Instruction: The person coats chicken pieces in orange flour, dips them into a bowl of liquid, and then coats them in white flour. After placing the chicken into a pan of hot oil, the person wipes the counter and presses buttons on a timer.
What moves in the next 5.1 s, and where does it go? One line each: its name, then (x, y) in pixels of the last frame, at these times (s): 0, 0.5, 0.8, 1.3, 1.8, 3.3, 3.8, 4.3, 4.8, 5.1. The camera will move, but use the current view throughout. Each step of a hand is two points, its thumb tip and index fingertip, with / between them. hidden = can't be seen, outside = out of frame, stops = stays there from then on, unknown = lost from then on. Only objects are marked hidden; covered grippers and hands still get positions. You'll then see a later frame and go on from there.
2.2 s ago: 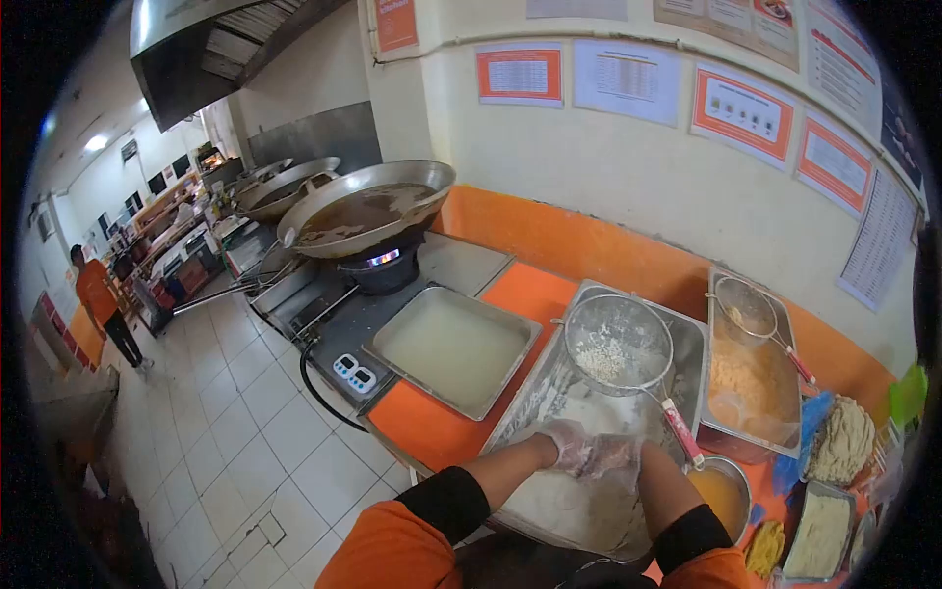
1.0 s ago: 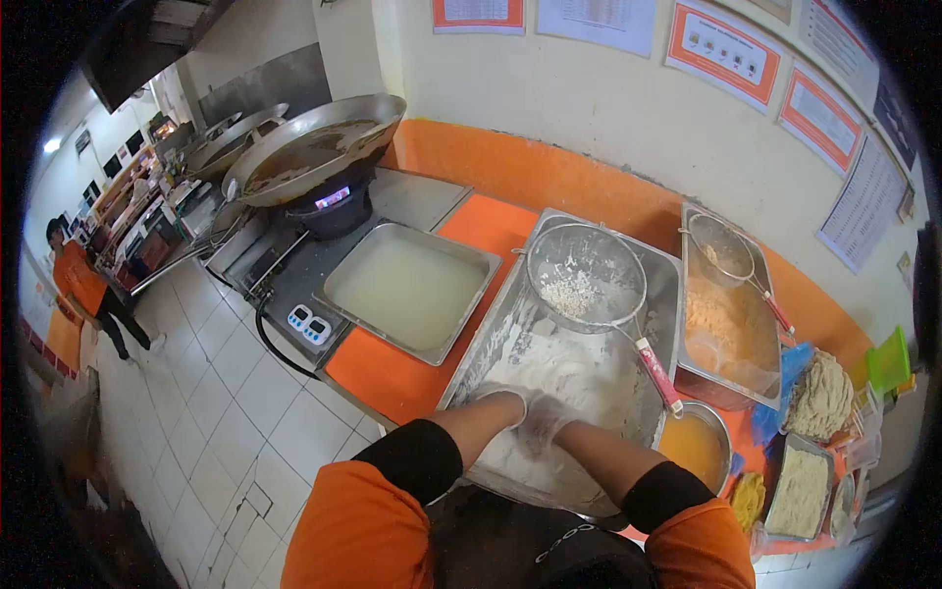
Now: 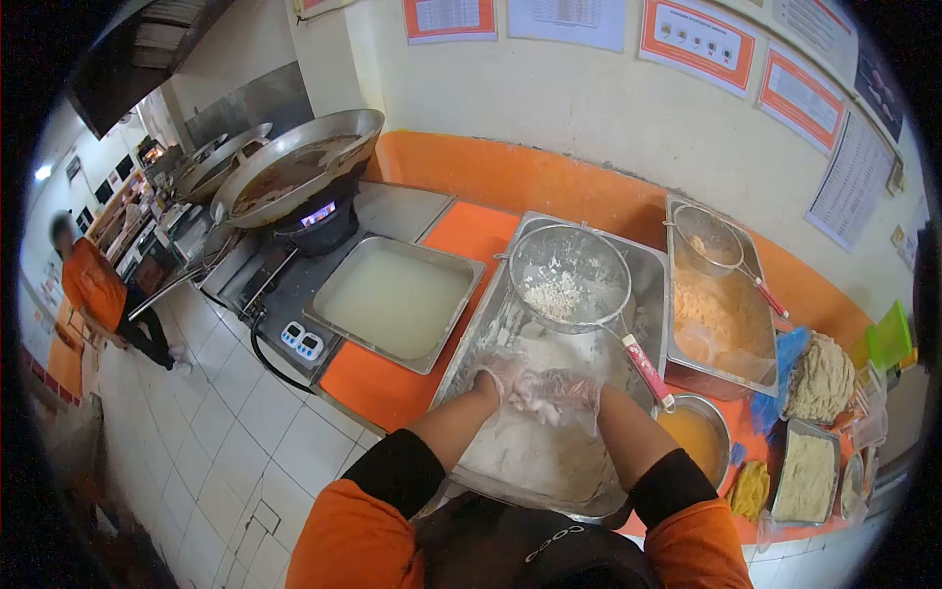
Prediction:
chicken drumstick: (539, 398) (523, 402) (514, 405) (514, 401) (514, 398) hidden hidden (529, 404) (523, 402) (522, 395)
left hand: (520, 368)/(514, 363) (521, 418)/(516, 405) (522, 441)/(519, 429) (512, 397)/(500, 387) (522, 356)/(535, 374) (531, 336)/(539, 351) (509, 347)/(519, 354) (517, 379)/(500, 374) (500, 439)/(500, 424) (530, 432)/(527, 418)
right hand: (525, 392)/(521, 394) (526, 434)/(527, 429) (504, 453)/(508, 442) (498, 402)/(499, 391) (511, 382)/(516, 378) (479, 456)/(475, 446) (526, 376)/(523, 371) (539, 376)/(539, 364) (509, 447)/(510, 437) (525, 413)/(526, 402)

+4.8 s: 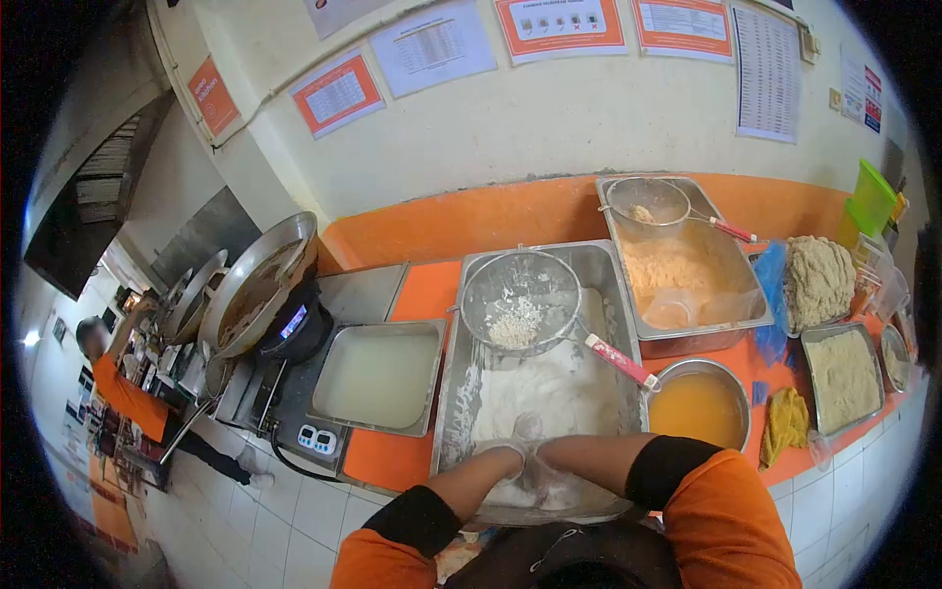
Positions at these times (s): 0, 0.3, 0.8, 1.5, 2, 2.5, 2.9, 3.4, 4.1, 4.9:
chicken drumstick: (527, 428) (522, 423) (512, 412) (517, 444) (525, 438) (527, 436) (480, 398) (390, 384) (386, 387) (379, 383)
left hand: (517, 469)/(514, 455) (539, 454)/(534, 441) (511, 418)/(499, 412) (503, 423)/(498, 412) (515, 427)/(514, 425) (523, 431)/(522, 424) (457, 378)/(444, 367) (373, 356)/(362, 343) (383, 375)/(369, 359) (357, 350)/(344, 344)
right hand: (527, 473)/(526, 464) (533, 437)/(531, 427) (531, 425)/(518, 410) (558, 405)/(558, 394) (547, 403)/(547, 394) (545, 404)/(544, 394) (524, 412)/(516, 404) (538, 413)/(535, 406) stops

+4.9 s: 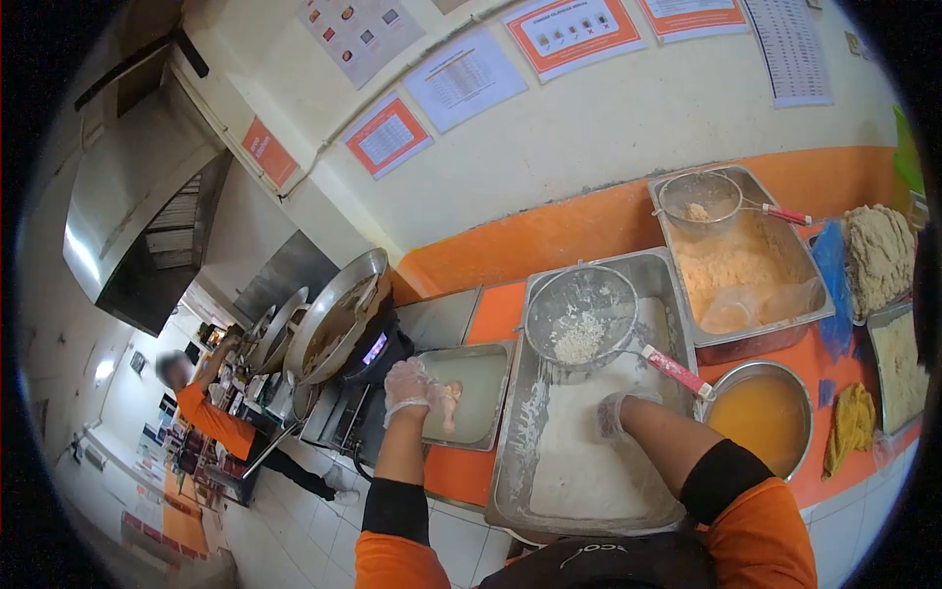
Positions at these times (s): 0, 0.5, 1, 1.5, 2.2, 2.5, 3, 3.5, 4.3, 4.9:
chicken drumstick: (447, 402) (574, 442) (594, 467) (594, 467) (594, 467) (594, 467) (586, 446) (578, 424) (599, 458) (592, 466)
left hand: (427, 373)/(415, 368) (540, 421)/(534, 409) (584, 499)/(573, 466) (567, 463)/(564, 454) (584, 492)/(579, 478) (593, 490)/(595, 474) (591, 449)/(585, 443) (566, 398)/(589, 409) (573, 402)/(564, 403) (561, 386)/(554, 390)
right hand: (601, 425)/(598, 417) (618, 406)/(618, 397) (601, 434)/(583, 413) (571, 471)/(573, 460) (634, 494)/(631, 484) (575, 511)/(577, 503) (596, 459)/(598, 451) (575, 431)/(584, 418) (604, 403)/(614, 369) (586, 480)/(578, 466)

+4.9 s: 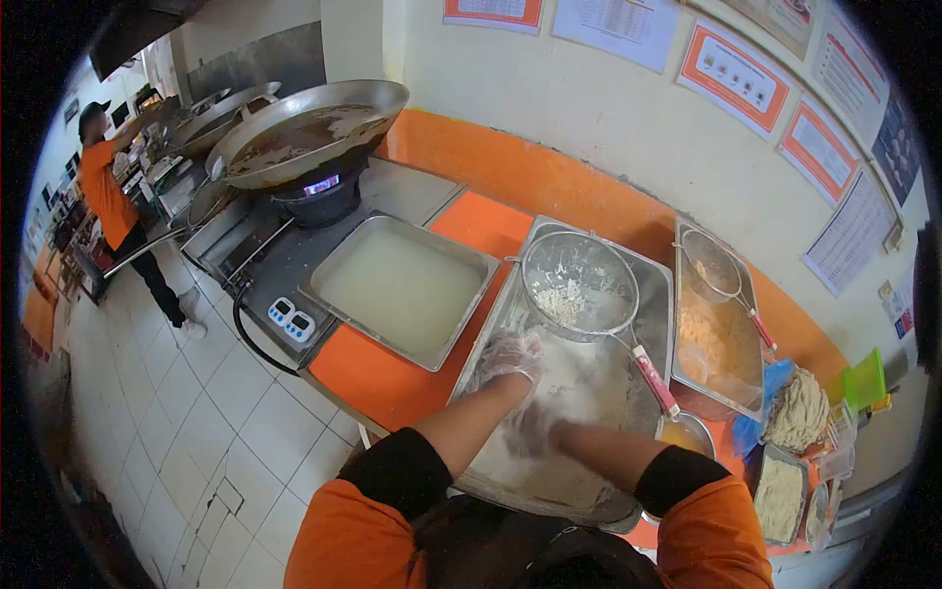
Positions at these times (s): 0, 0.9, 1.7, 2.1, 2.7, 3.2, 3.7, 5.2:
chicken drumstick: (521, 433) hidden hidden hidden (540, 390) stops
left hand: (535, 338)/(518, 337) (546, 341)/(530, 345) (537, 341)/(519, 343) (534, 394)/(522, 383) (534, 397)/(530, 385) (543, 382)/(536, 373) (522, 443)/(512, 426) (531, 348)/(509, 356)
right hand: (507, 443)/(499, 424) (533, 392)/(521, 386) (510, 403)/(504, 400) (542, 407)/(548, 393) (544, 397)/(555, 387) (534, 392)/(547, 386) (498, 449)/(498, 440) (519, 397)/(532, 350)

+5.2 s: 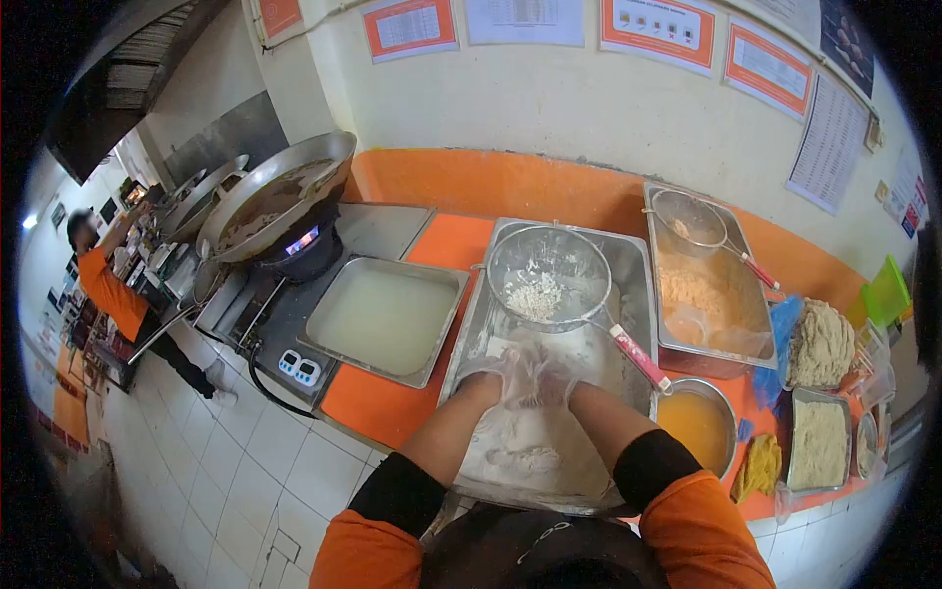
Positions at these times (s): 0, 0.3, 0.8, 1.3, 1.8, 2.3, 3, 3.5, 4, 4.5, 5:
chicken drumstick: (525, 459) (510, 445) (503, 444) hidden hidden hidden hidden hidden (510, 414) (514, 393) (515, 397)
left hand: (510, 348)/(496, 360) (515, 346)/(501, 357) (512, 346)/(499, 361) (513, 348)/(498, 365) (513, 353)/(497, 363) (529, 403)/(530, 393) (497, 437)/(496, 429) (510, 453)/(507, 444) (492, 429)/(493, 420) (502, 414)/(497, 406) (519, 411)/(508, 405)
right hand: (513, 397)/(519, 350) (497, 441)/(490, 420) (514, 443)/(512, 437) (508, 405)/(518, 401) (508, 455)/(501, 448) (538, 396)/(534, 386) (516, 450)/(515, 446) (507, 447)/(507, 441) (517, 419)/(518, 408) (507, 393)/(524, 387) (514, 384)/(521, 381)

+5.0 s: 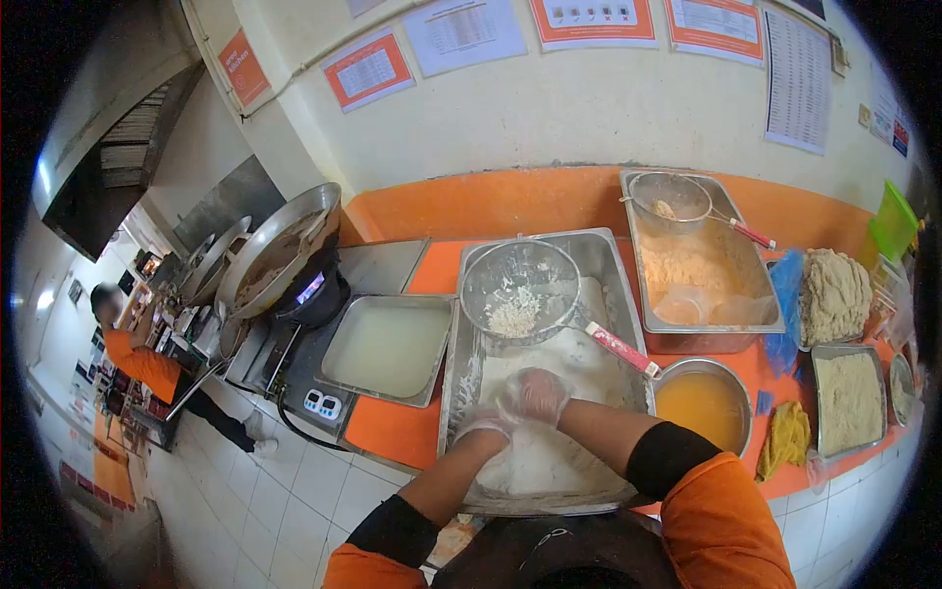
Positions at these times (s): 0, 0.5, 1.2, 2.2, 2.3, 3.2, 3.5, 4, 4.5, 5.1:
chicken drumstick: (509, 405) (515, 407) (518, 392) (524, 401) (524, 402) (526, 413) hidden hidden hidden hidden
left hand: (516, 417)/(507, 413) (523, 423)/(512, 423) (508, 404)/(492, 399) (507, 447)/(508, 444) (506, 444)/(508, 441) (522, 486)/(528, 487) (519, 441)/(520, 437) (508, 418)/(503, 410) (510, 399)/(500, 391) (511, 401)/(501, 396)
right hand: (505, 392)/(516, 389) (505, 384)/(516, 381) (506, 446)/(513, 413) (533, 414)/(517, 399) (534, 427)/(519, 419) (547, 492)/(535, 483) (529, 430)/(516, 423) (539, 403)/(544, 395) (542, 400)/(549, 391) (615, 387)/(608, 378)

